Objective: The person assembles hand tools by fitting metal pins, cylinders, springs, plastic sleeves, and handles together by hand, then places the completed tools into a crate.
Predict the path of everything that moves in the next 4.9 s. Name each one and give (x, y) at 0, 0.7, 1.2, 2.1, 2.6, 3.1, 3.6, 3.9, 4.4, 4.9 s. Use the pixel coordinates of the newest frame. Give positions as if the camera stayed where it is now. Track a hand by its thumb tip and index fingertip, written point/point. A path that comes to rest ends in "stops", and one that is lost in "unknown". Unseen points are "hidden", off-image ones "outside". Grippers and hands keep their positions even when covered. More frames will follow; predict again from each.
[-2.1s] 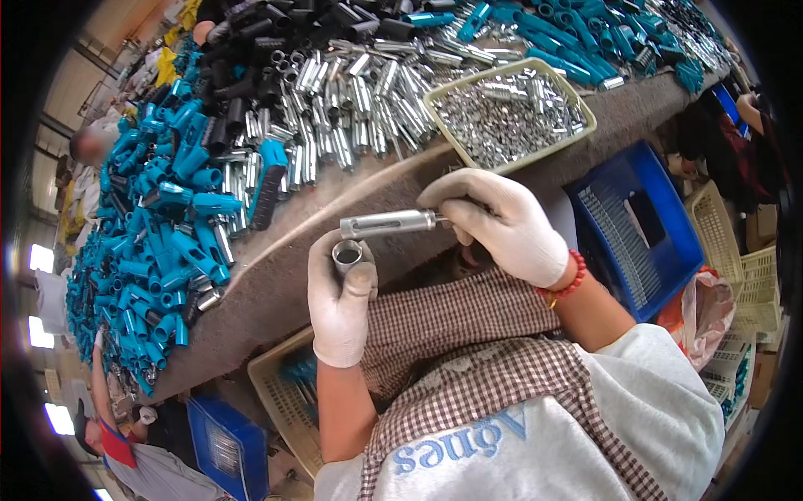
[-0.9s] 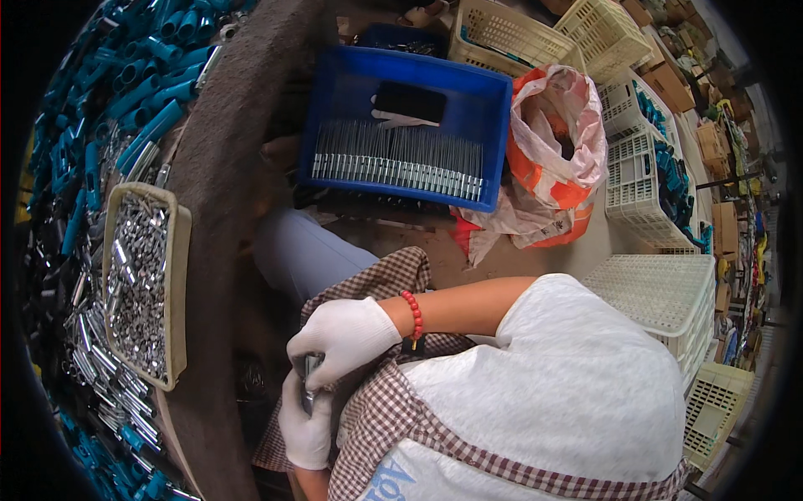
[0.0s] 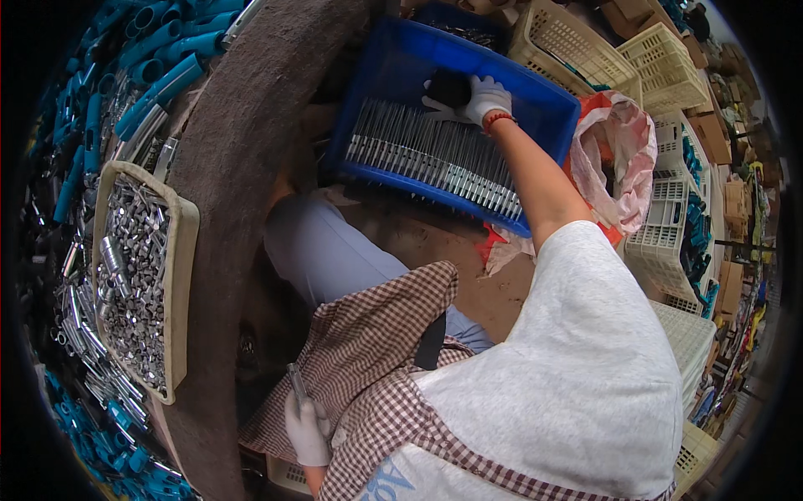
slotted metal cylinder: (297, 382) (294, 392) (300, 392) (286, 382) (291, 376) (297, 377) (287, 386) (283, 399) (294, 406) (302, 407)
short shiny metal tube: hidden hidden hidden (299, 408) (305, 402) (309, 405) (301, 416) (298, 426) (301, 431) (303, 436)
long metal firing pin: hidden hidden hidden (315, 341) (315, 344) (317, 344) (296, 371) (287, 389) (284, 368) (296, 358)
left hand: (305, 399)/(298, 386) (303, 406)/(297, 392) (306, 406)/(300, 392) (315, 400)/(304, 392) (324, 391)/(308, 386) (325, 391)/(313, 389) (316, 404)/(309, 403) (311, 414)/(307, 414) (315, 422)/(291, 412) (314, 424)/(290, 406)
right hand: (465, 108)/(472, 79) (362, 151)/(353, 149) (370, 143)/(354, 142) (319, 340)/(299, 326) (317, 357)/(303, 337) (319, 358)/(306, 330) (297, 361)/(286, 359) (285, 384)/(277, 375) (284, 376)/(268, 345) (296, 371)/(276, 332)

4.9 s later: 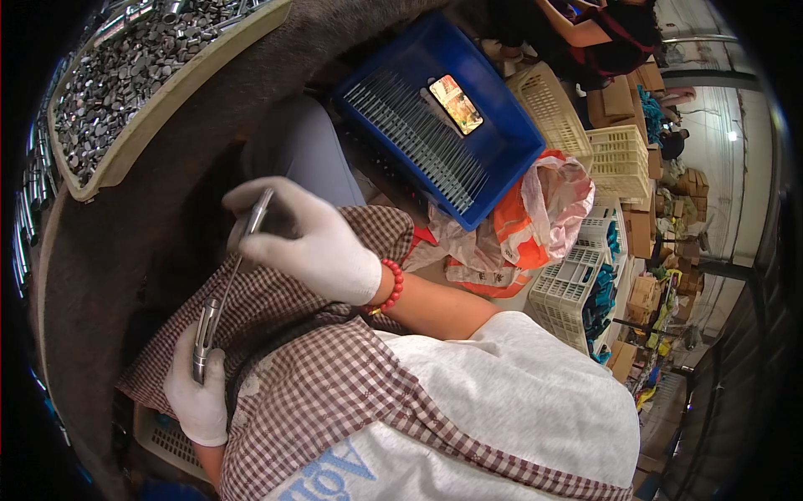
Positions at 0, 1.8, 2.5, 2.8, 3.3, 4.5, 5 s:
slotted metal cylinder: (207, 327) (194, 323) (184, 318) (189, 324) (191, 336) (183, 365) (206, 367)
short shiny metal tube: (199, 367) (194, 361) (186, 350) (189, 354) (193, 368) (191, 391) (212, 393)
long metal firing pin: (248, 235) hidden (190, 287) (193, 295) (193, 305) hidden (200, 341)
left hand: (219, 351)/(191, 324) (207, 355)/(185, 338) (197, 352)/(177, 340) (199, 354)/(183, 344) (200, 366)/(187, 359) (200, 390)/(177, 371) (219, 390)/(201, 385)
right hand: (245, 248)/(235, 200) (191, 286)/(180, 288) (187, 283)/(181, 267) (96, 297)/(75, 272) unknown

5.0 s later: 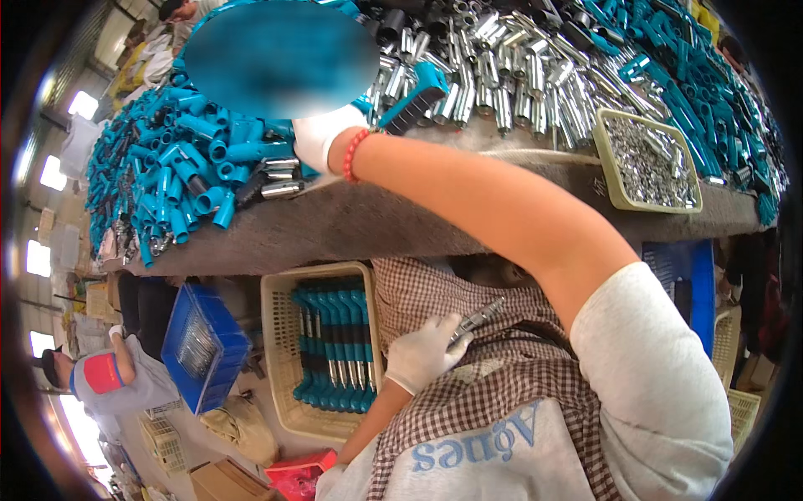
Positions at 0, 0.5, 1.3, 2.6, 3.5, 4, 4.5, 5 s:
slotted metal cylinder: (477, 319) (483, 302) hidden (556, 294) (559, 283) (560, 275) (565, 268) (568, 257)
short shiny metal tube: (455, 336) (458, 316) (505, 303) hidden hidden hidden hidden hidden
teal slotted plastic sleeve: (456, 206) (570, 264) (562, 298) (565, 294) (567, 284) (564, 277) (566, 269) (555, 277)
left hand: (467, 339)/(451, 324) (464, 324)/(453, 305) (513, 320)/(530, 258) (533, 319)/(533, 285) (536, 308)/(534, 275) (538, 302)/(535, 267) (533, 298)/(533, 261) (536, 302)/(543, 260)
right hand: (296, 139)/(297, 115) (575, 286)/(579, 249) (566, 317)/(569, 284) (671, 142)/(662, 132) (662, 140)/(661, 130) (670, 145)/(670, 133) (637, 231)/(635, 219) (584, 293)/(591, 287)

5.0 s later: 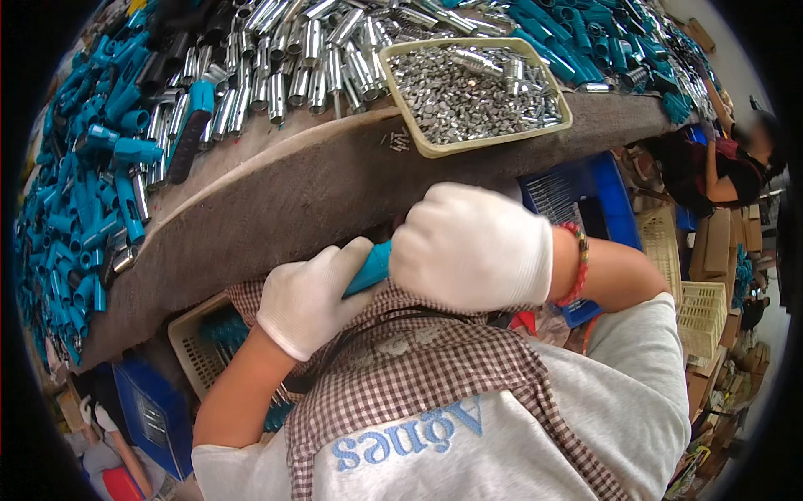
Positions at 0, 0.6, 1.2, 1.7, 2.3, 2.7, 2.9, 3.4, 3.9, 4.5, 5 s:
slotted metal cylinder: (397, 232) (392, 215) hidden hidden hidden hidden hidden hidden hidden hidden hidden
short shiny metal tube: hidden hidden hidden hidden (339, 296) (334, 332) (333, 333) (343, 329) (353, 324) (349, 322) (365, 308)
teal slotted plastic sleeve: (376, 264) (386, 226) (363, 204) (359, 192) (374, 215) (369, 282) (370, 284) (385, 271) (393, 274) (387, 267) (402, 251)
left hand: (373, 293)/(365, 246) (380, 279)/(352, 229) (349, 244)/(344, 226) (344, 226)/(356, 221) (329, 237)/(375, 246) (341, 285)/(369, 293) (339, 286)/(372, 296) (346, 277)/(384, 293) (361, 273)/(388, 289) (349, 270)/(380, 292) (373, 258)/(387, 284)
right hand: (418, 274)/(425, 265) (466, 87)/(469, 38) (494, 65)/(492, 44) (477, 93)/(477, 83) (394, 206)/(390, 194) (390, 268)/(383, 258) (394, 270)/(390, 261) (412, 275)/(413, 267) (412, 258)/(417, 245) (412, 260)/(417, 242) (425, 231)/(428, 217)

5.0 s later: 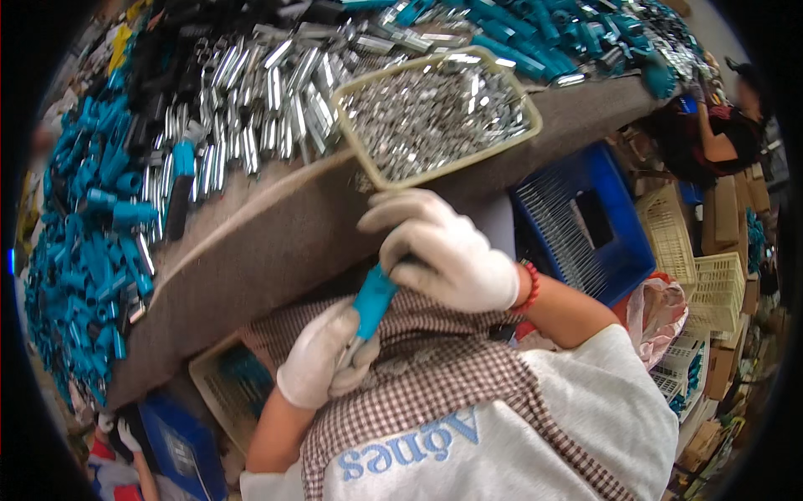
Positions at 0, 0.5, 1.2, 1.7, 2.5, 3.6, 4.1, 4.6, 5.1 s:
short shiny metal tube: (350, 351) (321, 360) (221, 229) (231, 219) (205, 199) (144, 275) (161, 252) (157, 250) (153, 249)
teal slotted plastic sleeve: (376, 294) (368, 330) (309, 268) (321, 262) (295, 247) (213, 279) (221, 268) (218, 266) (226, 256)
black ribbed grip sleeve: hidden hidden hidden hidden hidden hidden hidden (210, 47) (299, 85)
left hand: (349, 306)/(371, 324) (293, 313)/(348, 313) (234, 229)/(266, 221) (241, 225)/(278, 212) (212, 194)/(248, 204) (150, 255)/(186, 273) (166, 244)/(196, 261) (162, 245)/(196, 260) (158, 236)/(189, 255)
right hand: (396, 274)/(395, 260) (394, 322)/(383, 300) (421, 144)/(432, 111) (423, 106)/(426, 89) (435, 88)/(438, 76) (245, 296)/(213, 254) (163, 62)/(164, 30) (214, 57)/(218, 34) (302, 102)/(277, 72)

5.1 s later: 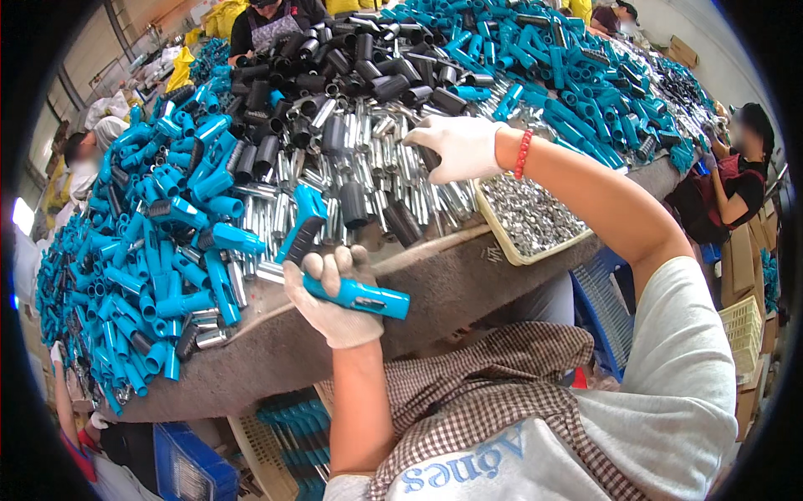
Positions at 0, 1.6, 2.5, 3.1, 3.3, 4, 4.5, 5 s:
short shiny metal tube: (272, 273) (295, 280) (298, 256) (301, 247) (305, 248) (230, 323) (204, 377) (205, 376)
teal slotted plastic sleeve: (358, 296) (386, 305) (372, 294) (370, 287) (372, 284) (302, 316) (268, 364) (267, 363)
black ribbed grip sleeve: (429, 158) (442, 321) (404, 307) (399, 301) (405, 299) (322, 313) (281, 361) (281, 360)
metal coil spring: hidden hidden hidden hidden hidden (377, 306) (330, 348) (330, 346)
teal and black pistol handle: (305, 225) (305, 225) (305, 225) (305, 225) (305, 225) (305, 225) (305, 225) (329, 215)
left hand: (281, 262)/(315, 288) (303, 264)/(343, 294) (319, 254)/(343, 267) (322, 250)/(343, 253) (326, 249)/(349, 249) (232, 304)/(260, 312) (205, 359)/(231, 367) (204, 361)/(230, 369)
right hand: (433, 174)/(407, 142) (439, 302)/(422, 274) (457, 304)/(456, 253) (459, 136)/(469, 126) (459, 136)/(468, 128) (377, 321)/(376, 297) (282, 242)/(307, 197) (315, 225)/(309, 177)

